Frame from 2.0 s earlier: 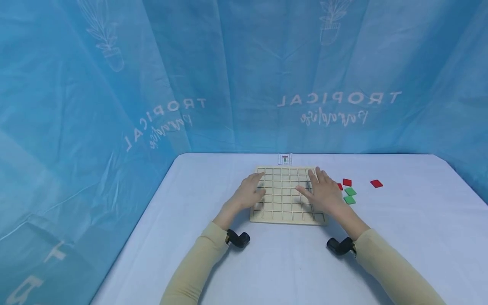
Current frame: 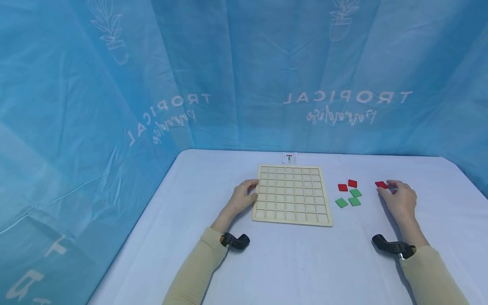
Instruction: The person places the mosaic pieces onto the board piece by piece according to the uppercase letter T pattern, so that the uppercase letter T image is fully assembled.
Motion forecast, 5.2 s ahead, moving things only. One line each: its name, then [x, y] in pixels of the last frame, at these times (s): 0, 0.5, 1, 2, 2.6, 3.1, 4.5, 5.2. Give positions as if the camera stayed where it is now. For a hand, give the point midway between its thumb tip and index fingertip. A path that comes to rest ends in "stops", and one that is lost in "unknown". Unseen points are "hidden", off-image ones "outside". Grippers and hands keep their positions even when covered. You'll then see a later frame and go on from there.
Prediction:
red square mosaic tile: [381, 185] [382, 185] [368, 168] [294, 161] [282, 171] [281, 175] stops
right hand: [377, 185] [378, 183] [365, 165] [290, 159] [278, 168] [276, 173] [340, 156] [351, 175]

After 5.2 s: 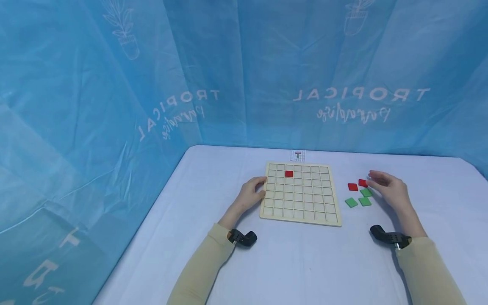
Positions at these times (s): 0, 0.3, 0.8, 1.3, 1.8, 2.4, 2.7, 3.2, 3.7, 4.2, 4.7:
red square mosaic tile: [363, 183] [362, 183] [363, 182] [363, 183] [361, 183] [365, 174] [358, 162] [324, 155] [302, 161] [298, 170] [297, 175]
right hand: [362, 175] [358, 179] [359, 179] [359, 180] [356, 181] [361, 172] [355, 160] [320, 154] [299, 158] [295, 168] [294, 172]

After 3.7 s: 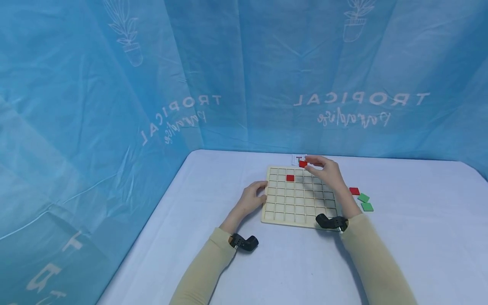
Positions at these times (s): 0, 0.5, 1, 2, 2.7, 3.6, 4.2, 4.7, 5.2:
red square mosaic tile: [303, 164] [299, 173] [298, 178] stops
red square mosaic tile: [355, 191] [355, 191] [355, 191] [355, 191] [355, 191] [353, 191] [351, 173] [322, 167] [310, 168]
right hand: [300, 162] [296, 172] [295, 175] [322, 159] [359, 178] [349, 189] [347, 171] [319, 164] [308, 166]

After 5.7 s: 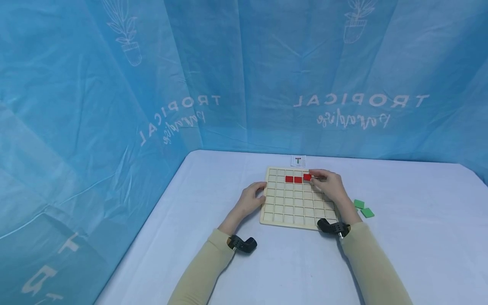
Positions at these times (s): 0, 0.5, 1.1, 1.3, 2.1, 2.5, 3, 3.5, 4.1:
green square mosaic tile: [368, 213] [368, 213] [368, 213] [368, 213] [368, 213] [368, 213] [365, 210] [368, 210] [353, 181]
right hand: [304, 175] [303, 178] [304, 177] [309, 167] [369, 187] [367, 203] [357, 207] [365, 206] [348, 178]

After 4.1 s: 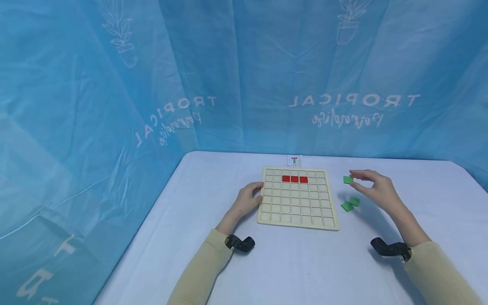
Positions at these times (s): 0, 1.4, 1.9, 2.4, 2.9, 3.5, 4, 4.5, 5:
green square mosaic tile: [348, 180] [294, 179] [295, 184] stops
right hand: [343, 177] [290, 178] [289, 183] [289, 183] [309, 162] [357, 178] [355, 194] [351, 199] [354, 193]

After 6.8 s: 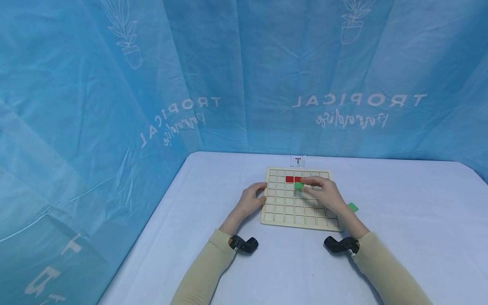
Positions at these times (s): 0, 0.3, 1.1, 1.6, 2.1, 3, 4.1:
green square mosaic tile: [353, 207] [353, 207] [353, 207] [353, 207] [353, 207] [351, 207] [331, 177]
right hand: [296, 184] [296, 188] [294, 191] [322, 169] [354, 187] [344, 206] [328, 176]

